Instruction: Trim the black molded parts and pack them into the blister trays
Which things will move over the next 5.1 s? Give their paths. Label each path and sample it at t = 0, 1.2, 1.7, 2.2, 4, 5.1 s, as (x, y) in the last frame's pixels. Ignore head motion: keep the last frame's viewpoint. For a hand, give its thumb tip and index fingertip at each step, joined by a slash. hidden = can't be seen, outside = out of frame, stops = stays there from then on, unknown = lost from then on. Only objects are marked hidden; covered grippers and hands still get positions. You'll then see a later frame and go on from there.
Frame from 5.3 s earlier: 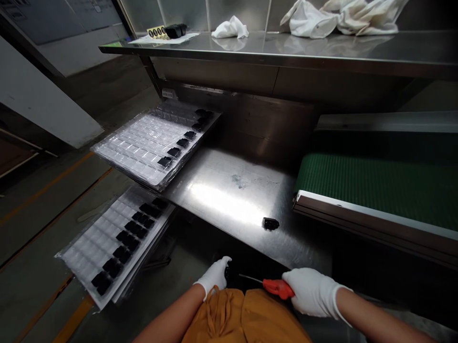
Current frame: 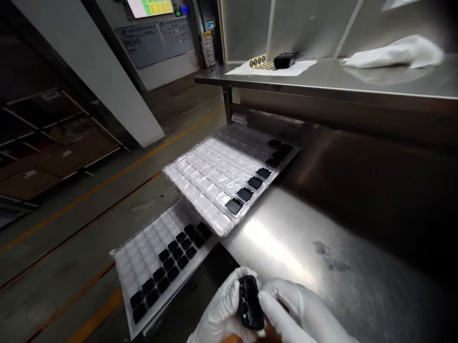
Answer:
black molded plastic part: (250, 302) (195, 238) (191, 235) (200, 232) (244, 212) (244, 212)
left hand: (240, 285)/(253, 277) (186, 225)/(201, 224) (182, 223)/(196, 224) (193, 221)/(207, 224) (287, 271)/(280, 269) outside

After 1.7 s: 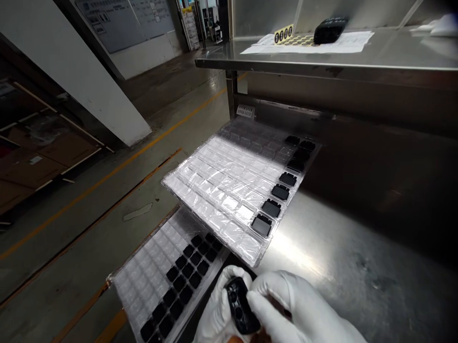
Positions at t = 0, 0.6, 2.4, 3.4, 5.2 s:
black molded plastic part: (242, 305) (251, 295) (300, 248) stops
left hand: (226, 289)/(240, 278) (237, 277)/(252, 271) (383, 337)/(352, 318) unknown

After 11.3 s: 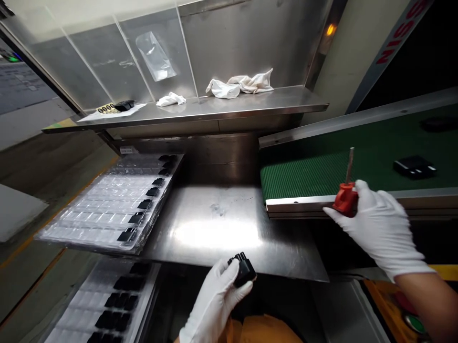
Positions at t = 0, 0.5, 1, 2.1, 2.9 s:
black molded plastic part: (243, 270) (266, 268) (288, 265) (178, 233) (135, 251)
left hand: (236, 262)/(241, 267) (275, 274)/(256, 251) (297, 280)/(284, 259) (175, 227)/(186, 234) (133, 247)/(137, 252)
right hand: (328, 208)/(349, 197) (279, 276)/(272, 273) (301, 287)/(294, 280) (200, 234)/(205, 248) (130, 255)/(143, 258)

